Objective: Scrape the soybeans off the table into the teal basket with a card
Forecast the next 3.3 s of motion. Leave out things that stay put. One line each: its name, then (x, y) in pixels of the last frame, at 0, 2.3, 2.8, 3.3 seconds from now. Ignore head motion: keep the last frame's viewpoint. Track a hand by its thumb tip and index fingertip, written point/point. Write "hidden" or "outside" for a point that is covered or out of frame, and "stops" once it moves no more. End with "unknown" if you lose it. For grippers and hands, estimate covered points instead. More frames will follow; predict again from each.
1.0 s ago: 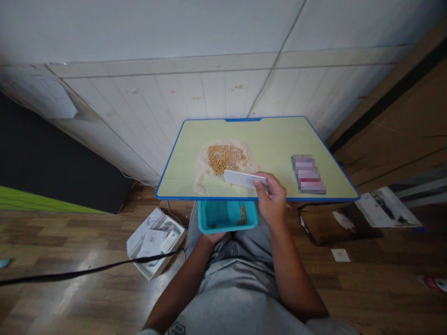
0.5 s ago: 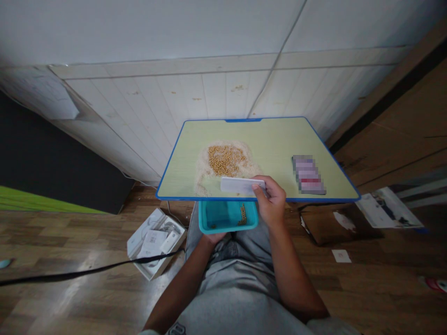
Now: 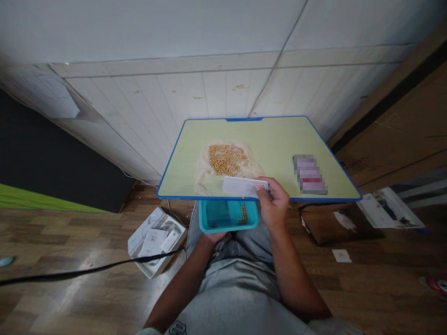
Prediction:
white rectangular card: (245, 187) (256, 184) (254, 188) (263, 173)
left hand: (218, 197)/(228, 195) (210, 203)/(223, 199) unknown
right hand: (253, 184)/(252, 184) (266, 181)/(262, 181) (263, 184)/(263, 183) (273, 174)/(270, 173)

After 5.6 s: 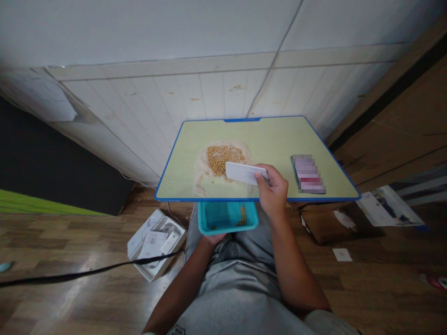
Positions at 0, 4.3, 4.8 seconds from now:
white rectangular card: (247, 173) (246, 182) (244, 187)
right hand: (253, 171)/(250, 170) (253, 179)/(251, 179) (251, 182)/(250, 182)

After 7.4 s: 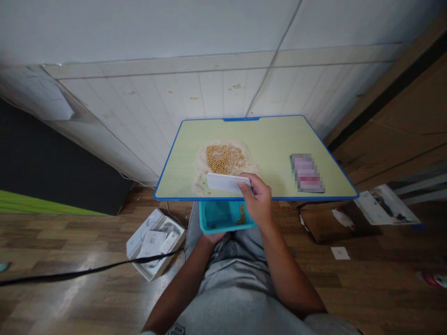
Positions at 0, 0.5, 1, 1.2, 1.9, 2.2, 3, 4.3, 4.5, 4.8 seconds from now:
white rectangular card: (228, 183) (226, 188) (226, 189) (226, 190) (255, 172) (255, 169) (250, 170) (248, 176) stops
right hand: (235, 180)/(232, 180) (233, 184)/(228, 182) (234, 185)/(229, 184) (236, 186)/(230, 185) (265, 172)/(262, 171) (262, 170)/(258, 168) (258, 170)/(253, 169) (255, 172)/(253, 172) stops

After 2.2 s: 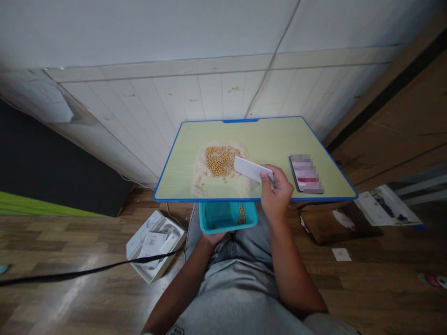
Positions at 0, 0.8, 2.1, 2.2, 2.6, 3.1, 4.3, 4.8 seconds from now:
white rectangular card: (254, 170) (248, 172) (247, 177) (247, 176) (246, 178) (240, 181) (227, 189) (251, 174)
right hand: (261, 171)/(257, 169) (256, 171)/(252, 170) (254, 173)/(252, 173) (255, 173)/(253, 173) (254, 175)/(251, 174) (247, 177)/(245, 177) (235, 183)/(232, 183) (259, 174)/(256, 173)

